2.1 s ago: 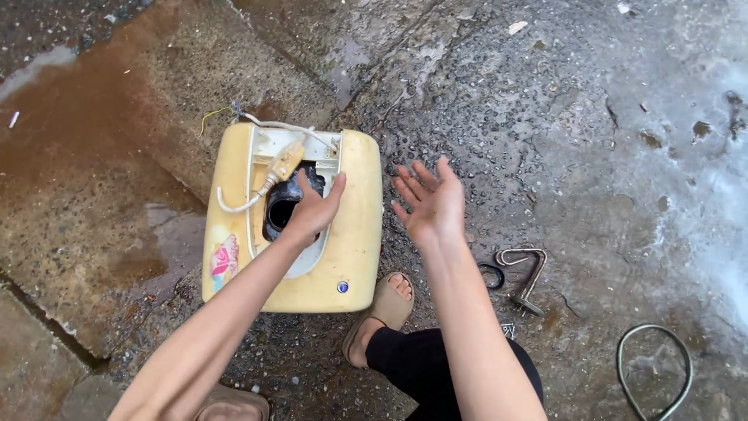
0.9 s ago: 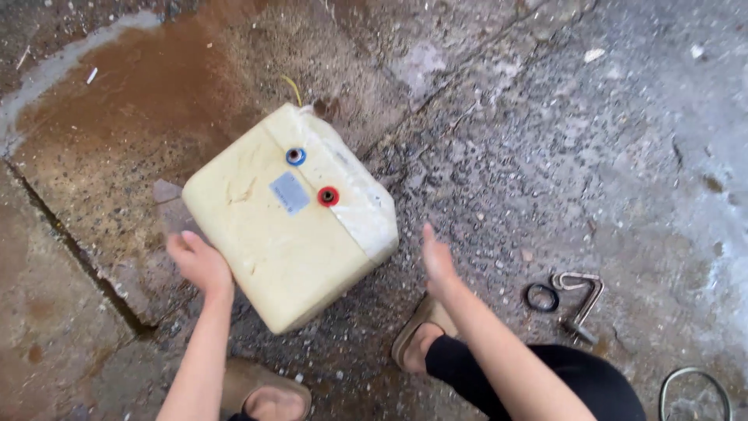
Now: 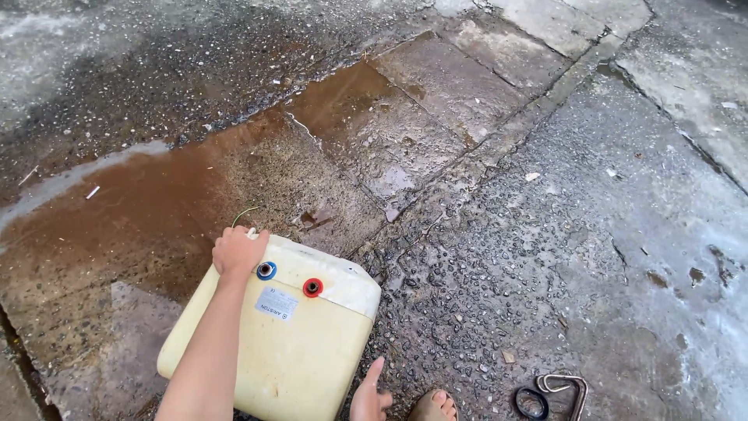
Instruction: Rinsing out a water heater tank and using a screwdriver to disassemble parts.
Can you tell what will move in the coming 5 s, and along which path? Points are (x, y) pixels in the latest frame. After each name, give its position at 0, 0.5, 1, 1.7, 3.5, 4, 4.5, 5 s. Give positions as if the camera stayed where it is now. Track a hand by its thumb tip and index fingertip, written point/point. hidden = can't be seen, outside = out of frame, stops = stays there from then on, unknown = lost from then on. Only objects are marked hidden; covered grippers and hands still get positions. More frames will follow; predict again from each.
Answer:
cream water heater tank: (275, 330) (279, 339) (247, 395) outside outside stops
left hand: (265, 229)/(246, 230) (267, 244)/(247, 243) (167, 351)/(148, 349) outside unknown

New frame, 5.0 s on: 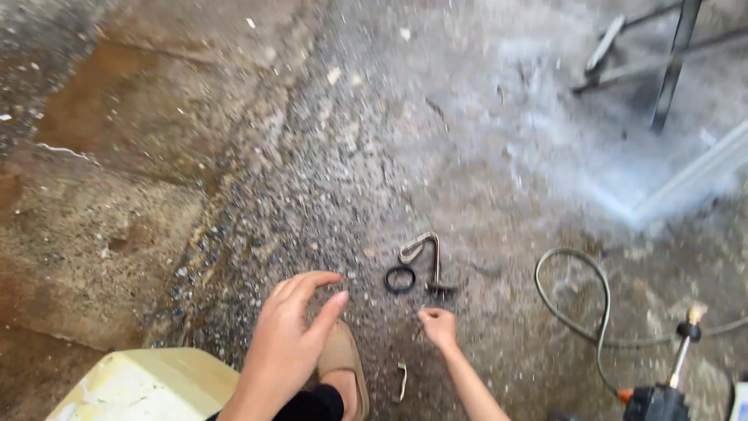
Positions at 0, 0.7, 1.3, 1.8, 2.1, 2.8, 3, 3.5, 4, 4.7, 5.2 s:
left hand: (341, 297)/(338, 281) outside outside outside outside outside outside outside outside outside outside
right hand: (420, 313)/(420, 320) outside (160, 406)/(167, 392) (147, 403)/(157, 395) (161, 393)/(174, 384) (156, 398)/(167, 390) (156, 398)/(167, 390) (155, 400)/(165, 391) (156, 399)/(165, 391) (152, 400)/(162, 391) (158, 396)/(169, 388)

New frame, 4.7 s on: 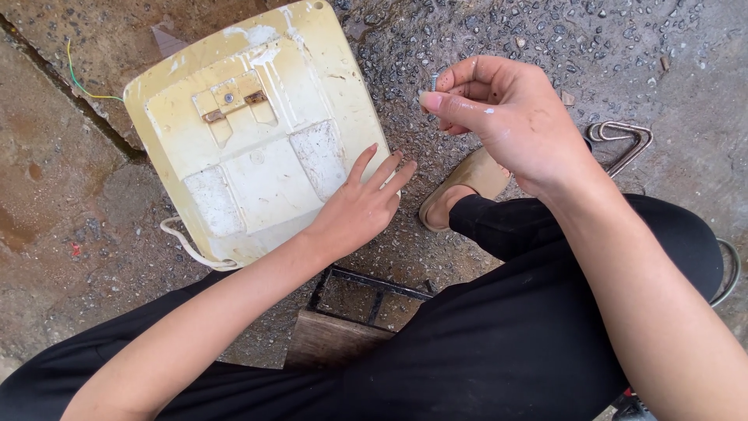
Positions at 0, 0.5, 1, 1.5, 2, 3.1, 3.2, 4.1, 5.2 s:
small silver screw: (434, 83) (440, 81) (443, 83) (449, 79) (446, 85) (696, 267) (671, 255) hidden (98, 86)
left hand: (385, 201)/(386, 201) (365, 198)/(378, 197) (396, 201)/(399, 195) (379, 185)/(385, 185) (386, 164)/(391, 149) (702, 250)/(700, 246) (680, 240)/(674, 237) unknown
right hand: (425, 100)/(438, 98) (431, 99)/(446, 100) (433, 99)/(448, 99) (436, 95)/(452, 97) (438, 101)/(451, 100) (607, 304)/(614, 285) (575, 310)/(577, 297) (496, 351)/(486, 350) (274, 25)/(278, 13)

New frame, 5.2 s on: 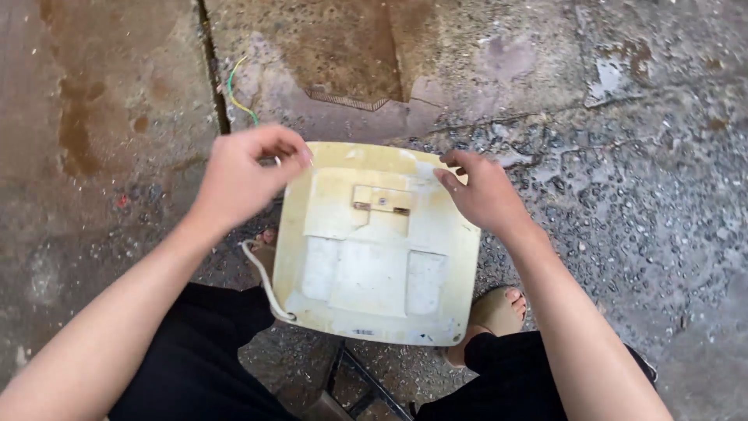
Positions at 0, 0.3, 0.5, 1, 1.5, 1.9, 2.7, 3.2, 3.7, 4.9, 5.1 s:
small silver screw: (312, 165) (232, 178) (205, 230) (210, 314) (254, 313) (271, 303) (272, 306) (267, 302) (275, 310) hidden hidden
left hand: (308, 163)/(311, 155) (233, 183)/(233, 178) (208, 236)/(207, 234) (209, 318)/(210, 317) (255, 317)/(257, 317) (267, 307)/(273, 304) (266, 310)/(272, 307) (262, 305)/(266, 304) (266, 313)/(273, 311) (275, 313)/(280, 310) (275, 310)/(281, 310)
right hand: (442, 175)/(444, 162) (372, 189)/(379, 175) (328, 234)/(335, 211) (331, 328)/(334, 303) (321, 333)/(329, 305) (320, 334)/(329, 309) (322, 324)/(333, 300) (329, 316)/(338, 294) (338, 320)/(346, 299) (333, 320)/(343, 299) (331, 321)/(341, 300)

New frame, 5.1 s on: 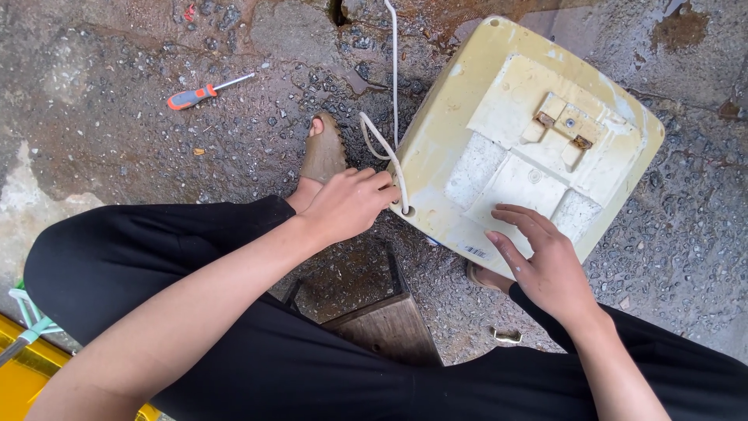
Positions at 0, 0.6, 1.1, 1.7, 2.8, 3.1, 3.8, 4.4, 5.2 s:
orange and grey screwdriver: (209, 91) (209, 91) (209, 91) (209, 91) (209, 91) (209, 91) (209, 91) (209, 91) (223, 77)
left hand: (381, 201)/(388, 202) (387, 199)/(387, 202) (389, 198)/(388, 199) (386, 199)/(387, 202) (389, 200)/(388, 202) (390, 199)/(391, 200) (373, 190)/(376, 192) (202, 108)/(180, 88) (240, 102)/(232, 88)

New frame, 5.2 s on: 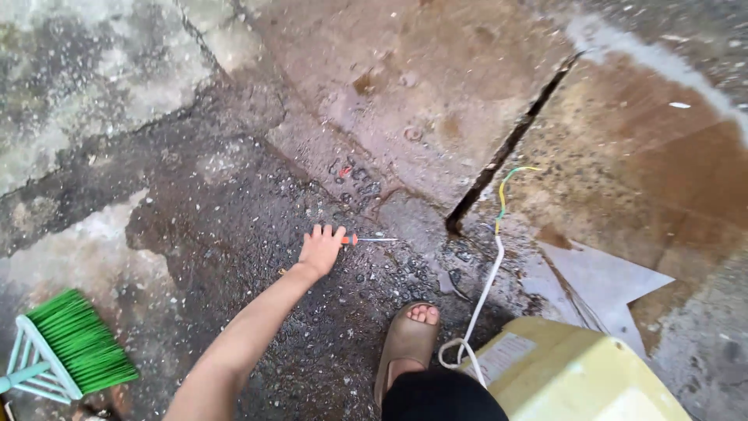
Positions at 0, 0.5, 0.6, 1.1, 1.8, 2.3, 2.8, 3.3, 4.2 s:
orange and grey screwdriver: (353, 240) outside outside outside outside outside outside outside outside
left hand: (339, 245)/(340, 233) (501, 392)/(497, 335) outside/(541, 410) outside outside outside outside outside outside

